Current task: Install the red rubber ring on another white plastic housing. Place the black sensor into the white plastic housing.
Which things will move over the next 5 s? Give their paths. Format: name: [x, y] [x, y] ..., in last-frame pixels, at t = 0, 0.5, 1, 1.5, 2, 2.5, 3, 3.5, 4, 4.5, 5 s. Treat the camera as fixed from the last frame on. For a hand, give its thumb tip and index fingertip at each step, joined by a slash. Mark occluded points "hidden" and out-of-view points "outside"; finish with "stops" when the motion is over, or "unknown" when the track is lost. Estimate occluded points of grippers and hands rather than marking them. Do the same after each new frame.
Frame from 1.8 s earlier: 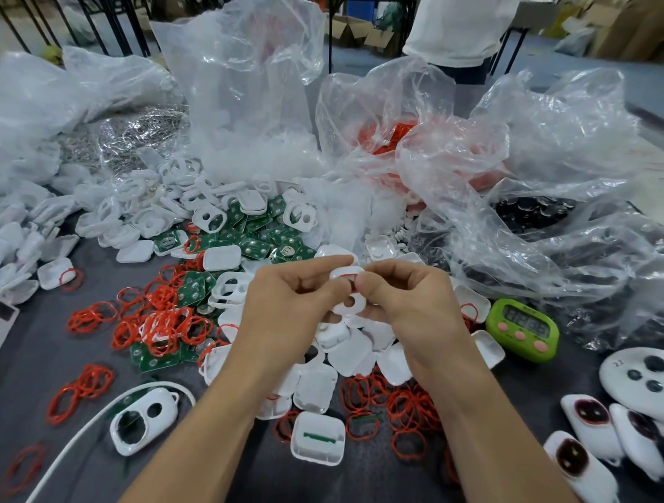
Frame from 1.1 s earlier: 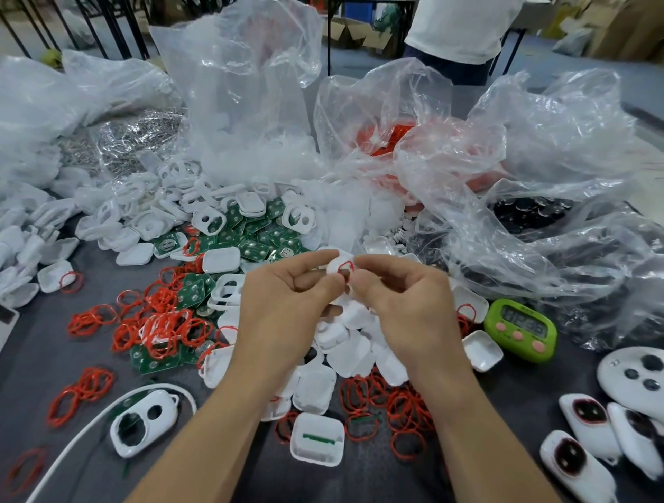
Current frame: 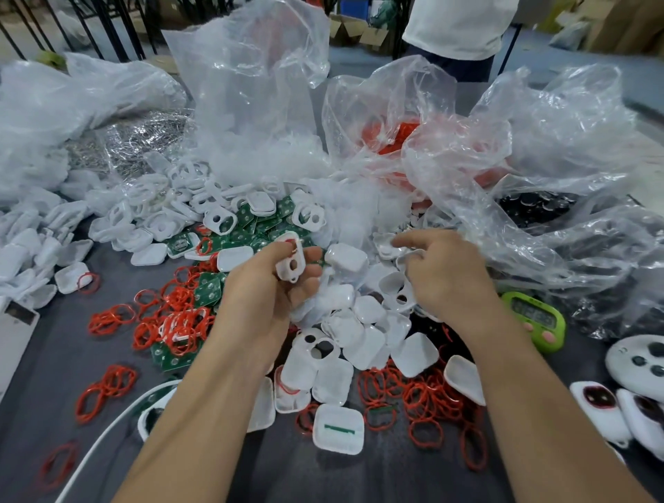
white plastic housing with two holes: [290, 258] [316, 258] [350, 272] [352, 274] [354, 275] [363, 284] [368, 282] [375, 286] [359, 288] [355, 291] [352, 289]
red rubber ring: [289, 246] [315, 245] [350, 259] [354, 261] [357, 264] hidden hidden hidden hidden hidden hidden
black sensor: hidden hidden hidden hidden [502, 183] [382, 274] [371, 276] [374, 278] [358, 276] stops
clear plastic bag of black sensors: [545, 228] [517, 222] [569, 226] [568, 232] [545, 231] stops
left hand: [294, 247]/[318, 256] [303, 235]/[334, 241] [339, 246]/[371, 257] [347, 253]/[373, 258] [352, 255]/[374, 258] [358, 280]/[374, 266] [359, 288]/[371, 274] [366, 297]/[382, 267] [355, 280]/[374, 268] [346, 268]/[375, 273] [350, 275]/[373, 273]
right hand: [415, 259]/[392, 239] [550, 168]/[512, 167] [507, 243]/[492, 243] [477, 223]/[464, 226] [505, 190]/[492, 173] [393, 271]/[388, 261] [381, 267]/[384, 274] [381, 265]/[389, 278] [369, 272]/[374, 286] [359, 282]/[361, 294] [360, 281]/[361, 296]

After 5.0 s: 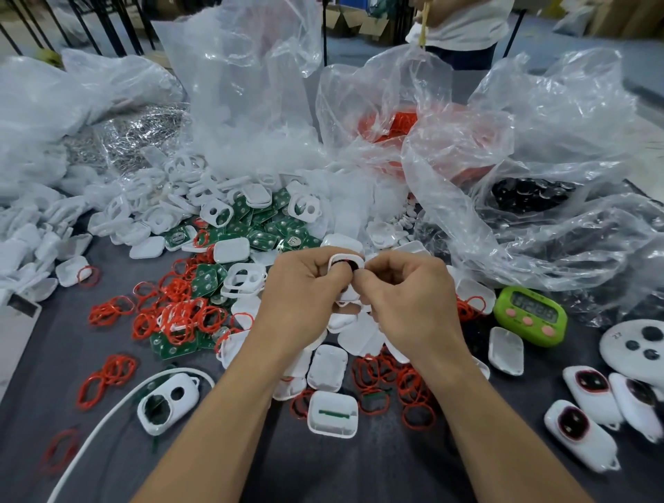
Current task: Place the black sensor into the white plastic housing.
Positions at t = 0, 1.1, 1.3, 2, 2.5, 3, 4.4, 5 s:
white plastic housing with two holes: [345, 278] [286, 261] [296, 263] [335, 277] [351, 283] [348, 285] [315, 273] [236, 248]
black sensor: [347, 265] [290, 252] [299, 255] [334, 265] [351, 270] [347, 273] [317, 262] [234, 239]
translucent silicone pad: hidden hidden [378, 253] [353, 272] [350, 280] [348, 283] [315, 273] [236, 247]
left hand: [343, 264]/[366, 261] [290, 250]/[303, 239] [300, 254]/[313, 245] [310, 233]/[363, 254] [322, 235]/[379, 258] [322, 234]/[380, 262] [320, 243]/[338, 249] [208, 211]/[248, 216]
right hand: [354, 269]/[354, 284] [388, 237]/[384, 247] [398, 243]/[396, 241] [364, 252]/[367, 253] [359, 259]/[359, 257] [345, 268]/[354, 273] [394, 255]/[392, 248] [308, 238]/[294, 234]

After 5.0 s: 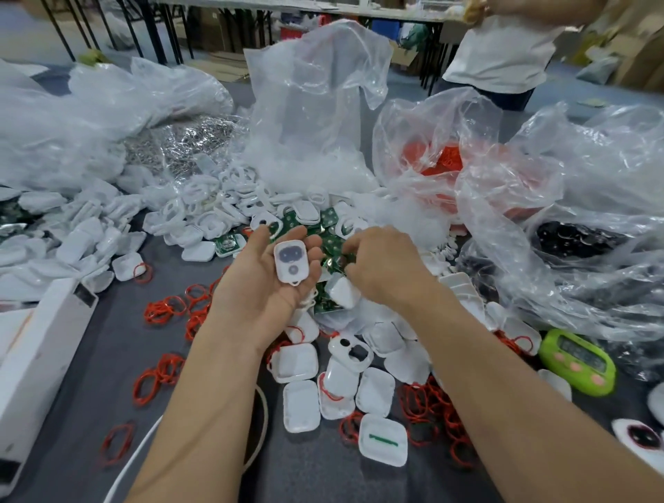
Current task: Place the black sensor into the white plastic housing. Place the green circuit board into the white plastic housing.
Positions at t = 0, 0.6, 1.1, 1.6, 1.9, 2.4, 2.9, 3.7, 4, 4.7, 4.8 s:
white plastic housing with two holes: [292, 262] [313, 268] [364, 295] [367, 294] [374, 298] [378, 298] [382, 296] [392, 303] stops
black sensor: [290, 254] [312, 260] [339, 273] [366, 286] [371, 287] [381, 289] [381, 284] hidden hidden hidden hidden
translucent silicone pad: [292, 261] [313, 268] [364, 294] [367, 291] [374, 298] [378, 297] [381, 294] hidden hidden hidden hidden
green circuit board: hidden [387, 266] [404, 291] [404, 305] [409, 301] [418, 295] [403, 288] [394, 297] stops
left hand: [269, 224]/[308, 233] [303, 232]/[334, 242] [379, 285]/[389, 277] [382, 300]/[395, 283] [391, 288]/[406, 278] [387, 264]/[410, 274] [382, 264]/[407, 265] [392, 268]/[420, 271] [382, 269]/[422, 274] [372, 262]/[424, 272] [372, 263]/[426, 272]
right hand: [354, 259]/[340, 253] [401, 264]/[392, 249] [414, 286]/[414, 278] [408, 310]/[401, 281] [407, 307]/[415, 292] [409, 290]/[424, 295] [413, 281]/[410, 293] [398, 289]/[404, 300] [397, 289]/[409, 301] [383, 312]/[389, 289] [384, 312]/[390, 289]

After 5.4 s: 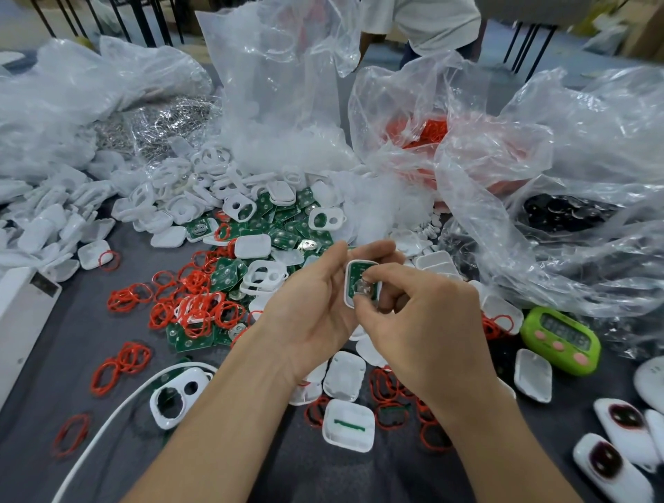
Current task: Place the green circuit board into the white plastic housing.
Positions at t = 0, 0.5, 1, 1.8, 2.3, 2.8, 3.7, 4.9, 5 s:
left hand: [341, 244]/[398, 255] [347, 245]/[397, 255] [369, 284]/[397, 253] [372, 287]/[397, 246] [362, 257]/[400, 246] [376, 315]/[410, 259] [373, 316]/[410, 261] [361, 324]/[405, 265] [362, 324]/[406, 266]
right hand: [357, 292]/[358, 280] [356, 292]/[356, 278] [411, 255]/[406, 252] [387, 280]/[374, 250] [380, 265]/[372, 247] [380, 270]/[371, 264] [379, 271]/[372, 269] [368, 277]/[369, 265] [368, 278]/[369, 269]

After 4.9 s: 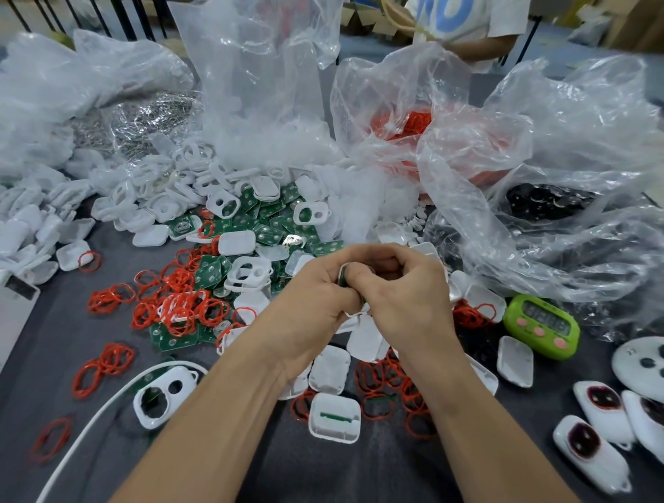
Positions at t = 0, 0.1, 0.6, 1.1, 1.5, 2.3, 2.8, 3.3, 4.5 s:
white plastic housing with two holes: [352, 284] [350, 286] [342, 279] [323, 272] [289, 258] [290, 260] [295, 260] [283, 257] [325, 275]
green circuit board: [344, 277] [344, 278] [342, 271] [323, 268] [288, 255] [290, 258] [295, 258] [282, 255] [324, 272]
white plastic back cover: hidden hidden hidden hidden hidden hidden hidden [323, 197] [384, 249]
left hand: [346, 317]/[389, 257] [347, 318]/[390, 258] [358, 300]/[381, 246] [332, 260]/[351, 237] [278, 224]/[310, 216] [305, 249]/[317, 220] [312, 251]/[322, 219] [290, 238]/[307, 218] [319, 236]/[355, 242]
right hand: [351, 270]/[353, 258] [352, 271]/[353, 262] [359, 255]/[360, 246] [419, 252]/[411, 235] [367, 233]/[343, 226] [388, 234]/[359, 223] [349, 213]/[328, 209] [324, 205]/[319, 209] [398, 244]/[387, 253]

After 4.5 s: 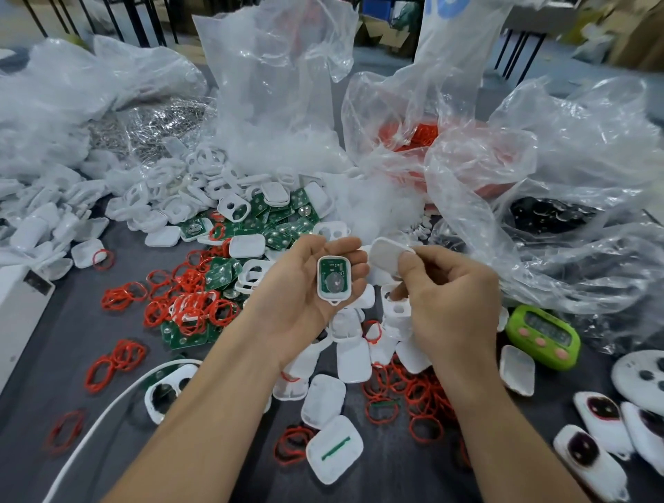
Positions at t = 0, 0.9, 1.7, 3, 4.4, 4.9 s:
white plastic back cover: [391, 256] [378, 266] [384, 261] [393, 262] [400, 259] [401, 257]
left hand: [329, 242]/[364, 249] [341, 264]/[371, 246] [354, 287]/[373, 248] [352, 281]/[373, 253] [342, 281]/[375, 249] [338, 286]/[367, 252]
right hand: [405, 252]/[395, 260] [366, 281]/[382, 241] [378, 270]/[385, 249] [389, 266]/[401, 238] [396, 262]/[408, 236] [397, 262]/[409, 236]

